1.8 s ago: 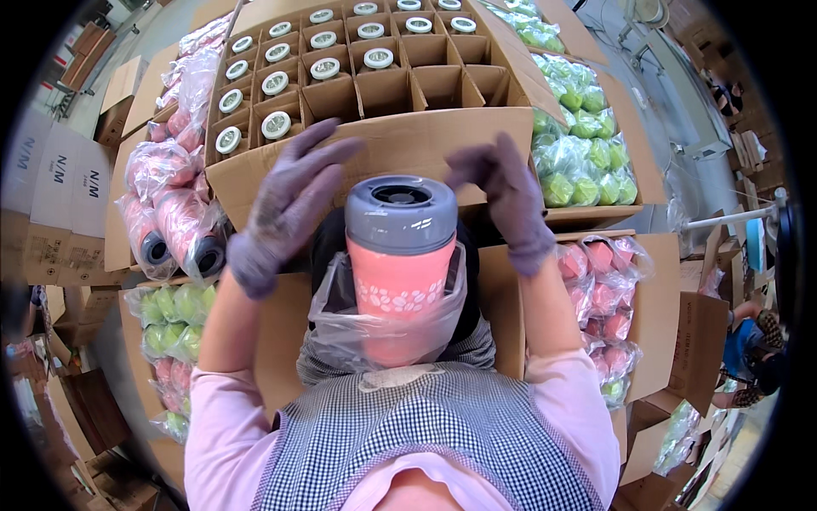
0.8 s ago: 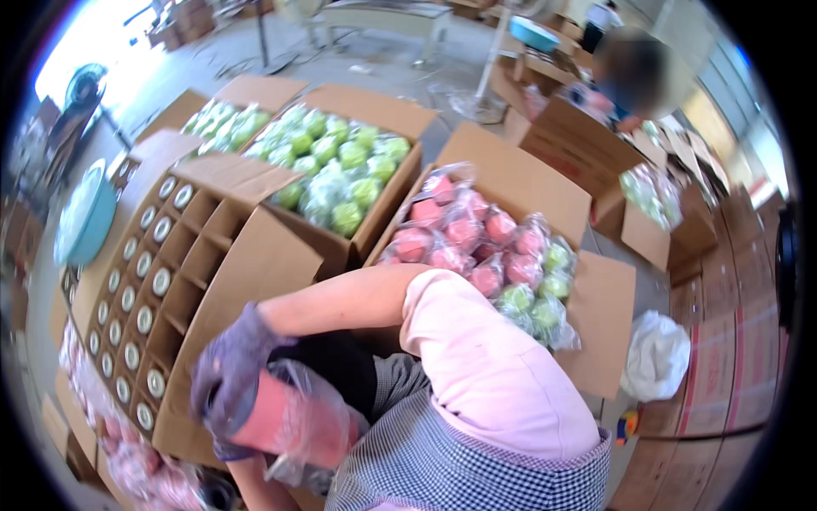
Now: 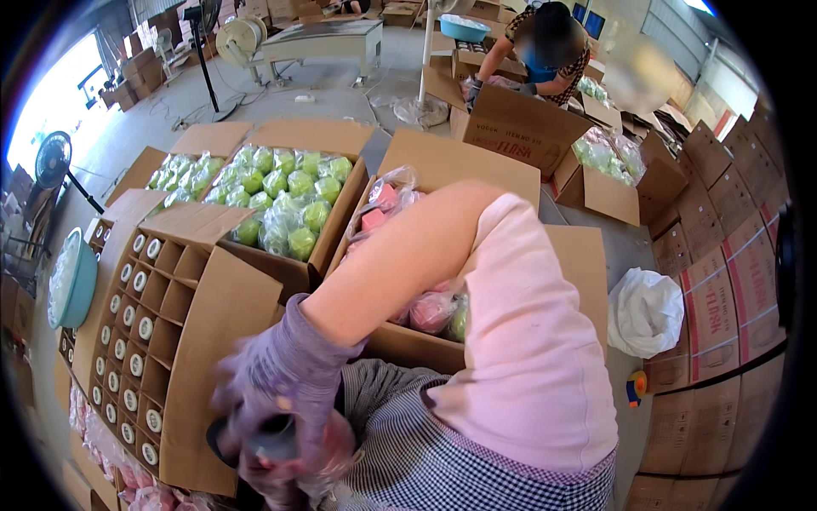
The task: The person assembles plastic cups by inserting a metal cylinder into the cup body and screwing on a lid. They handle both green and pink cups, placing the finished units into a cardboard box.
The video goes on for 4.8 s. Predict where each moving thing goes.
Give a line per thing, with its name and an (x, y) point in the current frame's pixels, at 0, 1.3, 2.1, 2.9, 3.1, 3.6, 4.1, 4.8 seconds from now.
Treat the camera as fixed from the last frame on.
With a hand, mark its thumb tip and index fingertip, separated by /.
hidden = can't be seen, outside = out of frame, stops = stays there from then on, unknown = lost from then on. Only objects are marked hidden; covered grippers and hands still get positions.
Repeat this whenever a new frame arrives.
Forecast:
pink plastic cup body: (319, 447) (304, 431) (304, 477) (255, 468) (265, 447) (334, 361) (428, 212) hidden
grey screw-on lid: (278, 441) (253, 418) (268, 459) (219, 418) (224, 403) (328, 287) hidden hidden
clear plastic bag: (329, 466) (327, 443) (321, 480) (255, 469) (260, 448) (328, 337) (426, 210) hidden
left hand: (288, 455)/(265, 424) (278, 439)/(256, 420) (281, 447)/(269, 410) (167, 404)/(156, 388) (176, 431)/(152, 405) (297, 402)/(285, 398) (467, 248)/(467, 246) (351, 331)/(354, 318)
right hand: (293, 442)/(230, 420) (254, 433)/(230, 415) (280, 447)/(256, 452) (273, 444)/(213, 409) (236, 418)/(227, 400) (334, 292)/(311, 249) (455, 278)/(454, 274) (454, 284)/(457, 275)

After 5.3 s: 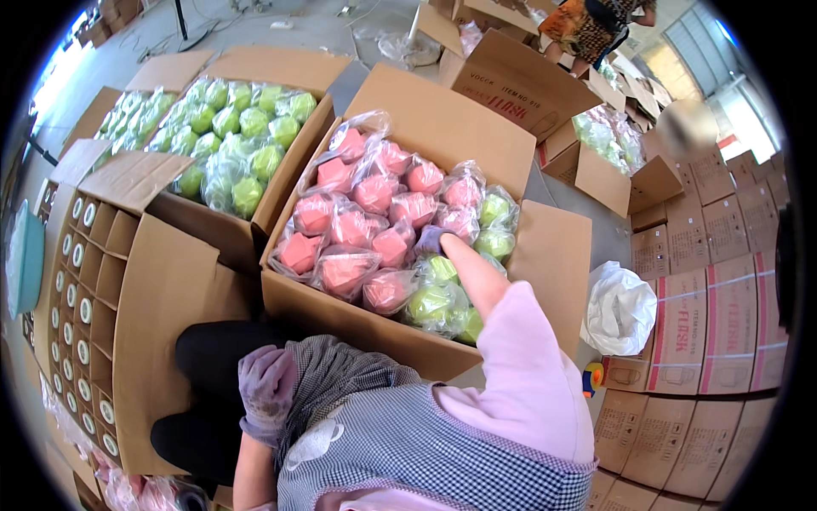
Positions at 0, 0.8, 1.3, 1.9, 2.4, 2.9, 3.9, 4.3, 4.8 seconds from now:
pink plastic cup body: hidden (397, 191) (195, 411) (203, 451) (203, 440) (204, 443) (191, 425) stops
grey screw-on lid: hidden hidden (113, 371) (147, 445) (138, 422) (143, 415) (135, 421) (118, 407) (119, 420)
clear plastic bag: hidden (398, 219) (180, 423) (223, 458) stops
left hand: (290, 367)/(290, 357) (265, 323)/(272, 314) (167, 442)/(151, 402) (147, 445)/(134, 422) (159, 442)/(119, 411) (138, 441)/(109, 417) (128, 454)/(88, 422) (114, 436)/(83, 416) (112, 441)/(103, 425)
right hand: (412, 260)/(418, 244) (422, 231)/(421, 220) (243, 377)/(237, 398) (127, 426)/(143, 432) (127, 409)/(104, 389) (104, 353)/(99, 350) (96, 337)/(105, 349) (71, 367)/(93, 376) (104, 304)/(93, 301)

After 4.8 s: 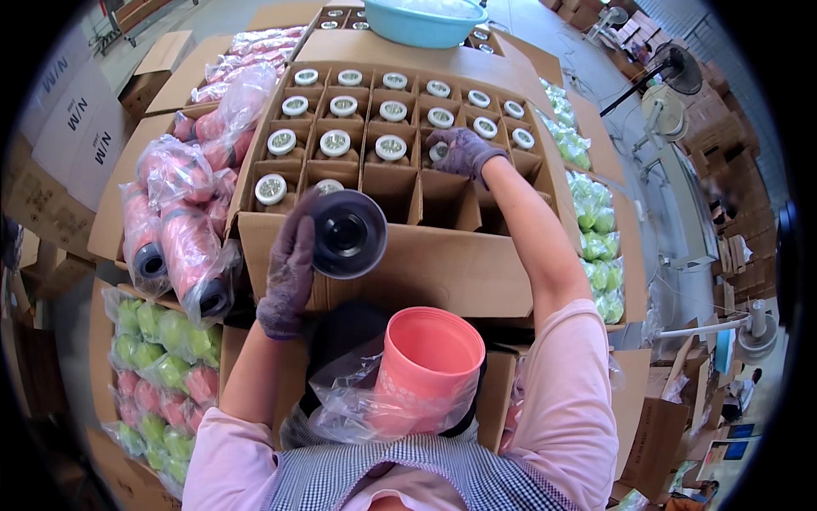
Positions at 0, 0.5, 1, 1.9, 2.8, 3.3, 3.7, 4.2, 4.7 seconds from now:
pink plastic cup body: (426, 370) (426, 370) (426, 370) (426, 370) (418, 405) (413, 391) (432, 439) (421, 464) (443, 425)
grey screw-on lid: (343, 234) (428, 217) (430, 241) (433, 291) (440, 338) (438, 328) (478, 425) (480, 475) (483, 404)
clear plastic bag: (383, 402) (383, 402) (383, 402) (383, 402) (383, 402) (383, 402) (405, 457) (409, 491) (429, 467)
shiny metal cylinder: (440, 153) (446, 163) (449, 281) (439, 353) hidden hidden hidden hidden hidden
left hand: (306, 219)/(315, 193) (357, 125)/(445, 134) (419, 291)/(435, 267) (420, 295)/(432, 258) (425, 350)/(450, 303) (413, 286)/(421, 275) (425, 401)/(429, 366) (425, 471)/(448, 396) (442, 446)/(446, 378)
right hand: (435, 167)/(429, 145) (476, 224)/(467, 171) (549, 277)/(563, 228) (483, 332)/(479, 329) (521, 293)/(459, 288) (454, 345)/(445, 292) (464, 467)/(466, 367) (479, 489)/(472, 448) (463, 437)/(452, 367)

